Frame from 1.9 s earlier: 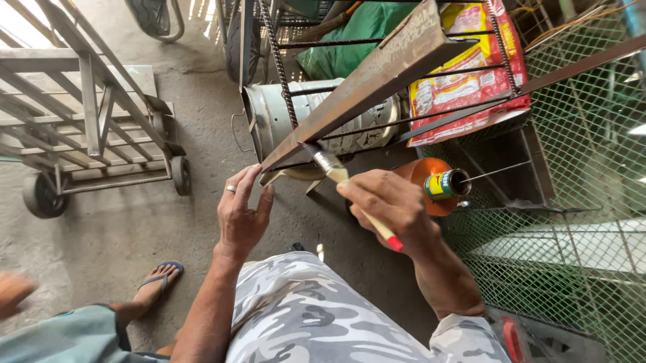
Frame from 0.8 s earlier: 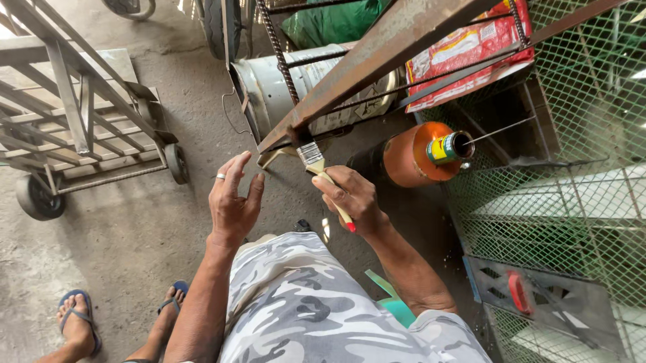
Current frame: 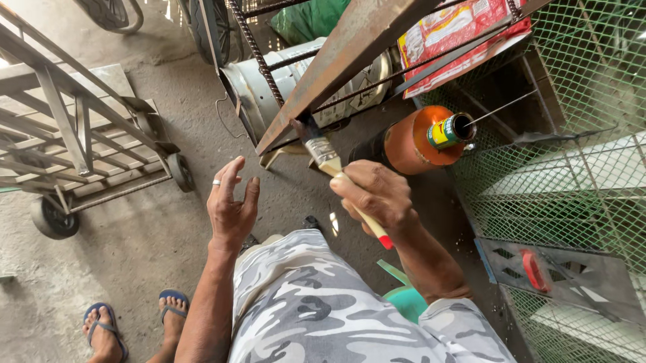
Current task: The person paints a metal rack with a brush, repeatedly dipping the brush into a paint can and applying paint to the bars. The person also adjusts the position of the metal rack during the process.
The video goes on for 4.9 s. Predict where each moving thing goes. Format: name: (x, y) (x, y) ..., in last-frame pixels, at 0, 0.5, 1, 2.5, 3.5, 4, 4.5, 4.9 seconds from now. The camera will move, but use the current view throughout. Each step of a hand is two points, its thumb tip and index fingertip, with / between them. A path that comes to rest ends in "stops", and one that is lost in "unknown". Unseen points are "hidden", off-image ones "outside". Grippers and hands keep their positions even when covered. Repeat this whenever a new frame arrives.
paintbrush with red-tipped cream handle: (340, 180) (363, 163) (471, 177) (323, 188) (386, 173) (394, 173) (382, 171) (484, 133)
left hand: (255, 180)/(241, 159) (256, 176)/(241, 154) (263, 171)/(246, 134) (263, 165)/(260, 123) (316, 154)/(322, 114) (312, 160)/(318, 119) (291, 161)/(292, 121) (274, 159)/(269, 121)
right hand: (339, 194)/(337, 182) (361, 188)/(361, 170) (444, 223)/(460, 206) (317, 206)/(320, 193) (394, 190)/(382, 178) (385, 182)/(394, 169) (374, 182)/(377, 169) (465, 146)/(484, 133)

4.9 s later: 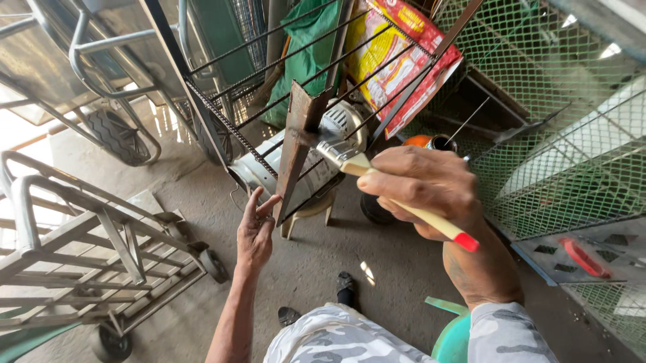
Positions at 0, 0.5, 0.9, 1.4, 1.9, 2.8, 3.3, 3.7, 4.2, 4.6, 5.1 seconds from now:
paintbrush with red-tipped cream handle: (373, 178) (339, 192) (329, 210) (335, 217) (331, 234) (332, 239) (372, 202) (354, 210) (340, 191) (418, 199) (508, 161)
left hand: (268, 220)/(259, 189) (265, 219)/(253, 188) (262, 219)/(250, 186) (277, 216)/(271, 183) (278, 218)/(273, 185) (266, 222)/(256, 191) (269, 224)/(259, 193) (266, 230)/(257, 200) (284, 214)/(276, 189) (361, 225)/(354, 202) (460, 181)/(458, 148)
right hand: (369, 190)/(367, 180) (330, 201)/(327, 200) (318, 210)/(316, 213) (332, 229)/(329, 225) (332, 248)/(323, 236) (329, 247)/(319, 238) (358, 207)/(365, 215) (352, 235)/(348, 224) (340, 210)/(338, 203) (418, 208)/(418, 200) (506, 163)/(504, 158)

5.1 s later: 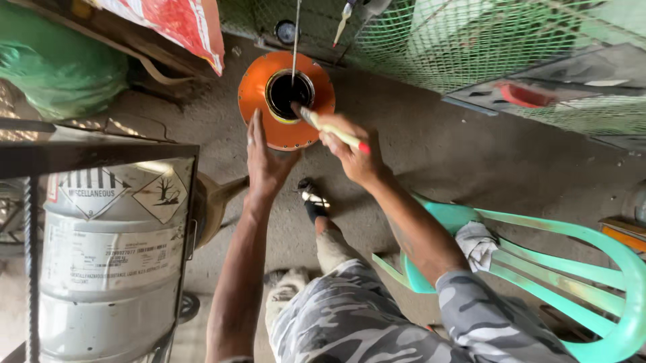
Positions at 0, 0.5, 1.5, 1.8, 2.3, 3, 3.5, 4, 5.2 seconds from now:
paintbrush with red-tipped cream handle: (328, 126) (292, 100) (309, 107) (295, 108) (350, 110) (325, 135) (347, 135) (355, 117) (353, 100)
left hand: (299, 154)/(254, 111) (309, 134)/(257, 92) (314, 138)/(261, 96) (313, 138)/(261, 95) (315, 137)/(261, 97) (312, 141)/(262, 96) (314, 141)/(263, 98) (316, 141)/(268, 103) (295, 162)/(256, 133)
right hand: (327, 134)/(320, 121) (285, 108)/(286, 102) (307, 114)/(304, 106) (287, 114)/(287, 106) (357, 113)/(353, 107) (325, 142)/(314, 137) (351, 142)/(341, 131) (368, 119)/(362, 114) (361, 95)/(354, 87)

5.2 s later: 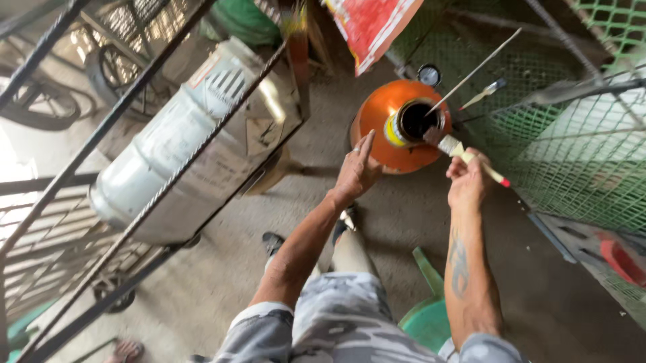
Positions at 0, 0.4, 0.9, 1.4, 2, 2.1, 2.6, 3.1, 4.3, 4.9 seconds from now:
paintbrush with red-tipped cream handle: (465, 156) (462, 191) (314, 238) (109, 301) outside outside outside (121, 265) (115, 283) outside
left hand: (381, 174)/(371, 133) (298, 275)/(290, 253) (239, 310)/(225, 298) (233, 312)/(221, 300) (229, 319)/(219, 305) (227, 321)/(217, 307) (222, 329)/(211, 316) (232, 325)/(219, 309) outside outside
right hand: (476, 157)/(472, 147) (465, 164)/(465, 161) (330, 243)/(320, 225) (111, 312)/(123, 286) outside outside outside (119, 271)/(119, 254) (110, 287)/(105, 270) outside

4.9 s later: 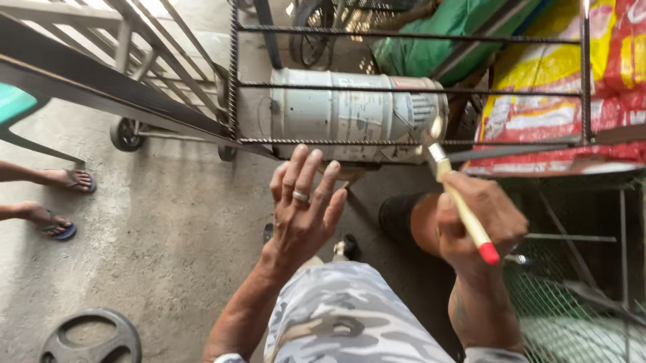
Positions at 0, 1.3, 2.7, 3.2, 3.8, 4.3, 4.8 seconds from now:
paintbrush with red-tipped cream handle: (451, 187) (341, 152) (600, 176) (586, 168) (550, 173) (494, 187) (563, 185)
left hand: (342, 192)/(335, 166) (280, 191)/(273, 174) (342, 184)/(337, 169) (358, 190)/(356, 178) (349, 208)/(349, 195) (343, 208)/(343, 193) (352, 208)/(354, 197)
right hand: (447, 186)/(448, 169) (336, 159)/(337, 143) (605, 168)/(609, 158) (583, 169)/(589, 160) (551, 180)/(554, 164) (505, 197)/(493, 182) (560, 183)/(565, 170)

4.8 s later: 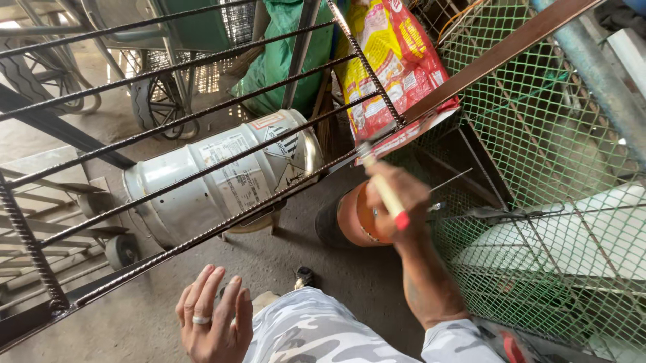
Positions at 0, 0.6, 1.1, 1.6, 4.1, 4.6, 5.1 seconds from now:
paintbrush with red-tipped cream handle: (378, 182) (389, 169) (236, 242) (146, 230) (419, 174) (424, 206) (406, 200)
left hand: (242, 290)/(236, 281) (247, 275)/(236, 265) (252, 327)/(249, 318) (190, 346)/(178, 345) unknown
right hand: (375, 181)/(373, 168) (383, 169)/(386, 159) (250, 237)/(242, 227) (147, 219)/(152, 219) (413, 187)/(408, 177) (416, 210)/(416, 198) (404, 208)/(398, 191)

